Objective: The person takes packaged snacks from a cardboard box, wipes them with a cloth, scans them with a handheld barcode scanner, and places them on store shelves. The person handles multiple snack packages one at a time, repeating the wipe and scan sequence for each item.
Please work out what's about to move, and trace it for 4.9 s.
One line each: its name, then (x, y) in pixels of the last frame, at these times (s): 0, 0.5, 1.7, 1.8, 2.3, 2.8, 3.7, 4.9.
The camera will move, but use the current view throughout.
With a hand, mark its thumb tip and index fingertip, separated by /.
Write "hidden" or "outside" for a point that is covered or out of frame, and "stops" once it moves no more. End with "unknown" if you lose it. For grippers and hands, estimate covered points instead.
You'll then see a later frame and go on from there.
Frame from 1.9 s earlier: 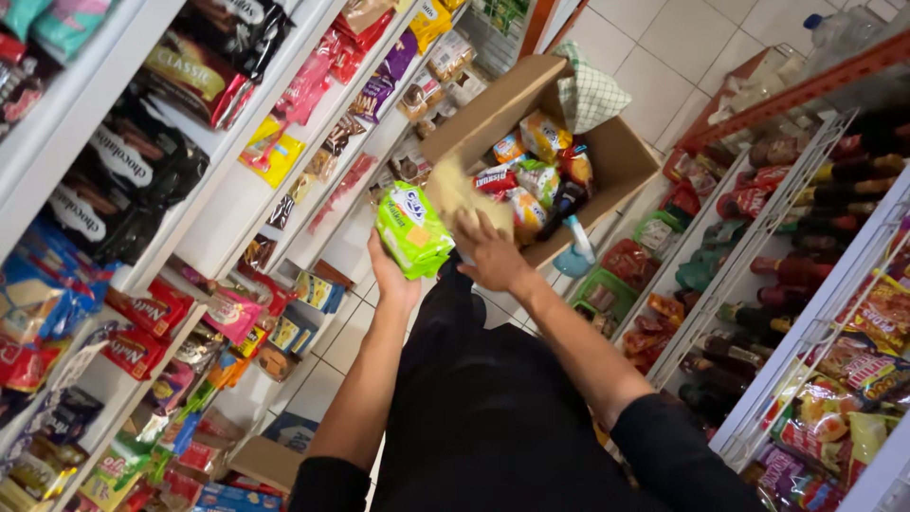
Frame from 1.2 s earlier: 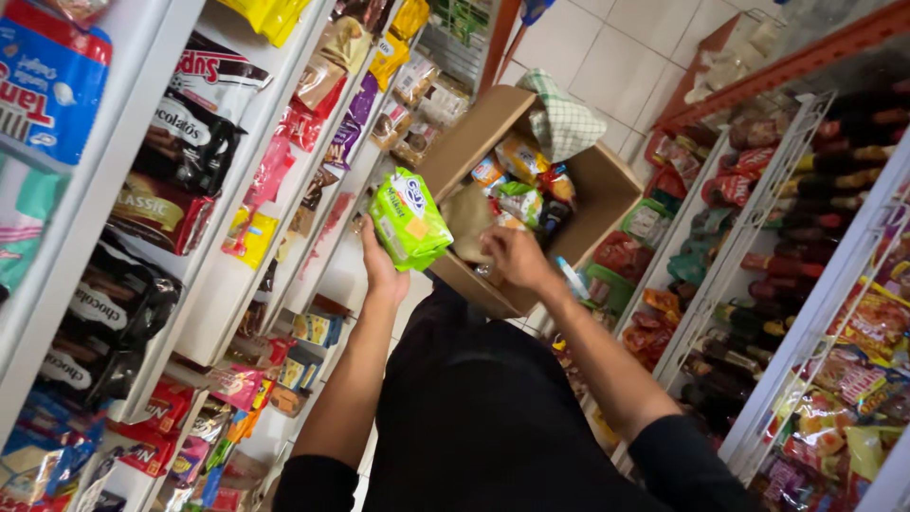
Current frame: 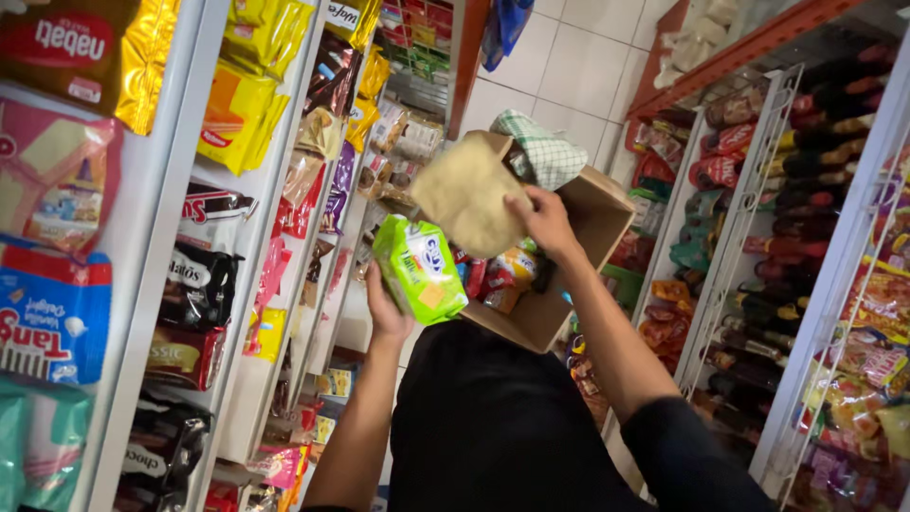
green Gery Malkist cracker pack: (419, 269) (461, 241) (498, 287) (497, 291) (439, 317) (422, 314) (505, 264) (505, 269)
pale yellow cloth: (469, 195) (476, 174) stops
green and white checkered cloth: (542, 149) (531, 141) (571, 362) (568, 380) (483, 409) (433, 396) (551, 248) (502, 234)
black handheld barcode scanner: (560, 246) (560, 246) (560, 246) (560, 246) (560, 246) (560, 246) hidden (553, 206)
left hand: (369, 263)/(397, 239) (422, 231)/(430, 217) (500, 309)/(492, 280) (507, 317)/(494, 288) (447, 362)/(425, 316) (404, 328)/(438, 314) (486, 262)/(482, 252) (475, 265)/(494, 254)
right hand: (508, 200)/(509, 202) (554, 163)/(552, 146) (570, 344)/(563, 304) (568, 351)/(564, 302) (490, 372)/(477, 313) (455, 385)/(458, 325) (544, 242)/(552, 233) (526, 254)/(523, 249)

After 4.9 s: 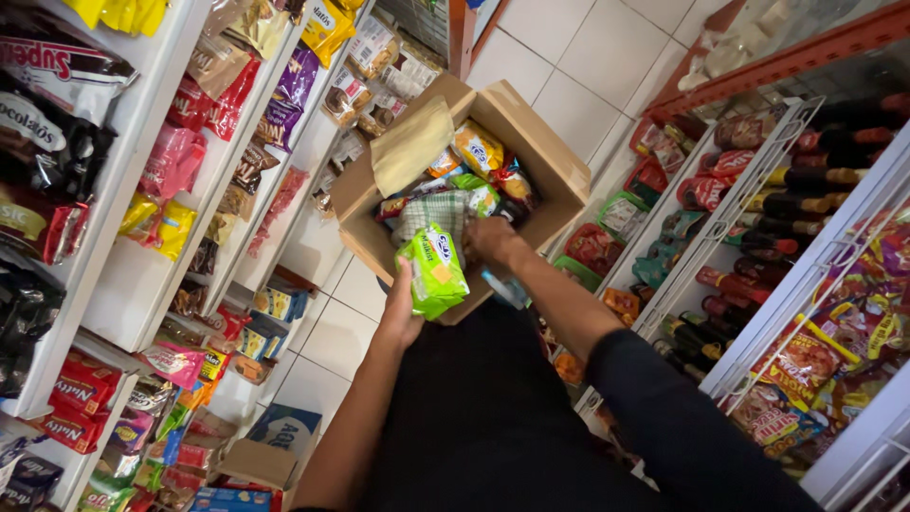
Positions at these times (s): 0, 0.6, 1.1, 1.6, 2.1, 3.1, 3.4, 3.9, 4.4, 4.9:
green Gery Malkist cracker pack: (432, 270) (417, 246) (370, 243) (301, 256) (212, 294) outside outside outside outside outside
black handheld barcode scanner: (509, 213) (487, 187) (463, 263) (356, 325) (313, 280) outside outside outside outside outside
left hand: (399, 260)/(426, 251) (386, 242)/(398, 229) (361, 261)/(347, 241) (308, 282)/(282, 266) (230, 316)/(177, 306) outside outside outside outside outside
right hand: (468, 256)/(468, 249) (519, 227)/(514, 194) (435, 289)/(440, 266) (343, 363)/(355, 351) (337, 331)/(342, 306) outside outside unknown

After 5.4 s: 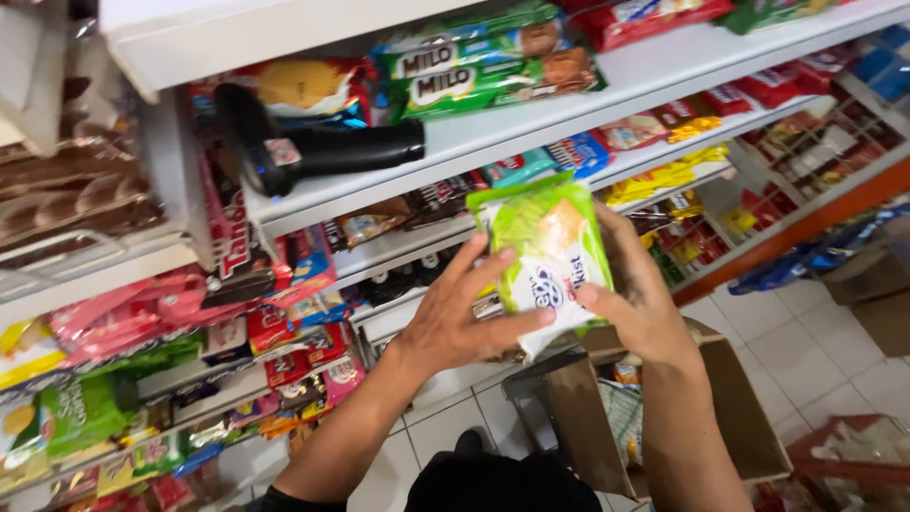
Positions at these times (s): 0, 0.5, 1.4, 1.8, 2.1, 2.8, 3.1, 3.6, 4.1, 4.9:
green Gery Malkist cracker pack: (545, 260) (603, 177) outside outside outside hidden hidden hidden hidden hidden
green and white checkered cloth: (621, 420) (621, 420) (621, 420) (621, 420) (621, 420) (621, 420) (621, 420) (621, 420) (656, 404) (671, 402)
left hand: (528, 331)/(543, 312) (576, 270)/(526, 153) outside outside outside (605, 269)/(611, 252) (657, 383)/(664, 368) (604, 434)/(604, 411) stops
right hand: (578, 288)/(581, 207) (650, 216)/(688, 120) outside outside outside (644, 242)/(634, 240) (674, 378)/(665, 383) (622, 432)/(634, 423) (605, 409)/(607, 411) (643, 413)/(651, 404)

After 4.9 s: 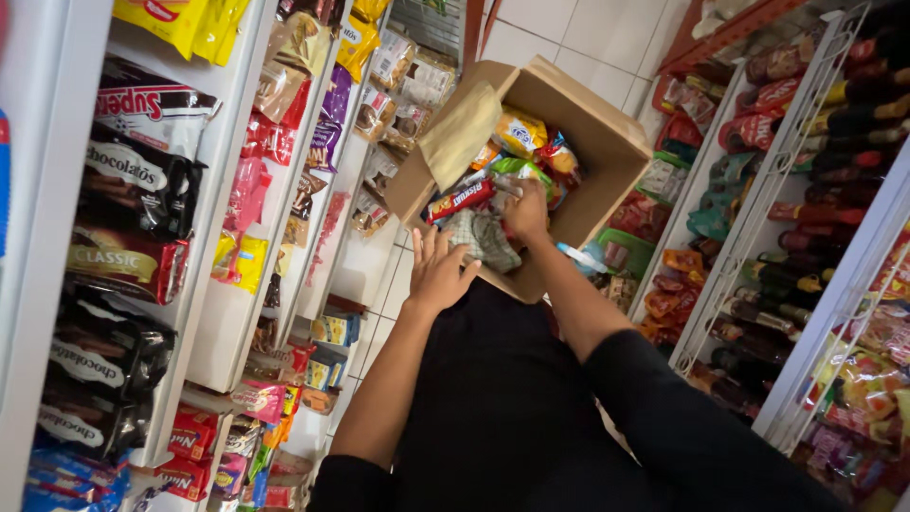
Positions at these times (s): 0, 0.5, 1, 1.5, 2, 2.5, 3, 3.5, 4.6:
green Gery Malkist cracker pack: (520, 179) (521, 181) (485, 213) (433, 250) (451, 287) (406, 271) (394, 276) (387, 245) (365, 298)
green and white checkered cloth: (481, 236) (481, 236) (481, 236) (470, 219) (470, 231) (415, 213) (432, 229) (456, 283) (429, 176)
left hand: (478, 265)/(467, 248) (483, 264)/(467, 233) (479, 237)/(459, 215) (387, 253)/(392, 244) (423, 267)/(451, 257) (408, 239)/(379, 214) (398, 253)/(367, 233) (366, 243)/(387, 223) (334, 308)/(384, 263)
right hand: (512, 197)/(513, 181) (509, 196)/(507, 180) (521, 217)/(498, 210) (470, 251)/(474, 227) (478, 216)/(480, 225) (428, 270)/(428, 220) (417, 284)/(401, 238) (432, 269)/(424, 232) (413, 237)/(400, 197)

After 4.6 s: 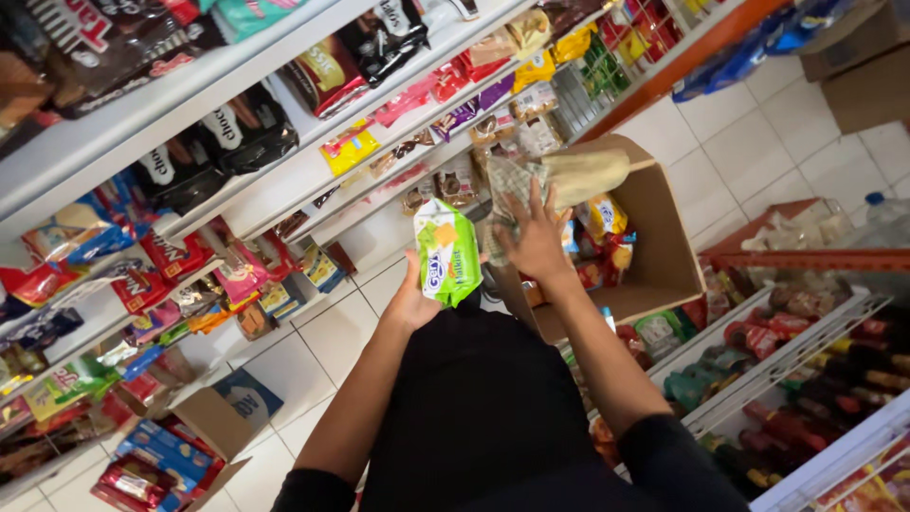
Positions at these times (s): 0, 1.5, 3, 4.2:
green Gery Malkist cracker pack: (446, 252) outside (427, 213) (465, 215)
black handheld barcode scanner: hidden outside (489, 230) (559, 259)
left hand: (409, 246)/(465, 237) outside (408, 211)/(424, 187) (463, 238)/(440, 208)
right hand: (497, 232)/(506, 196) outside (461, 250)/(474, 224) (538, 263)/(535, 267)

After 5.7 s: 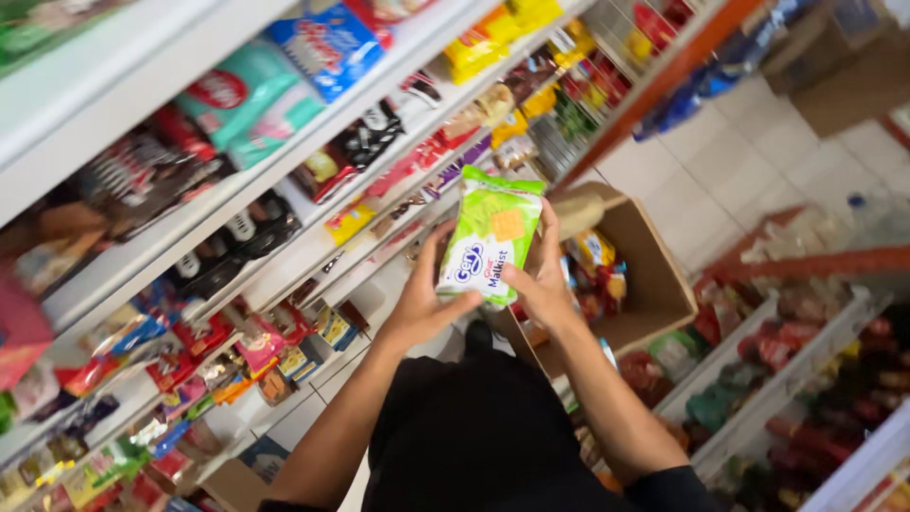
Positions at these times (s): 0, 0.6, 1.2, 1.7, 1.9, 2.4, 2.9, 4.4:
green Gery Malkist cracker pack: (491, 238) (297, 158) outside outside outside outside outside hidden
green and white checkered cloth: (518, 248) (518, 248) hidden hidden hidden hidden hidden (540, 222)
left hand: (480, 301)/(455, 225) (262, 250)/(120, 184) outside unknown
right hand: (505, 268)/(536, 198) (372, 184)/(392, 127) outside outside outside outside (262, 145)/(249, 109) (609, 225)/(643, 223)

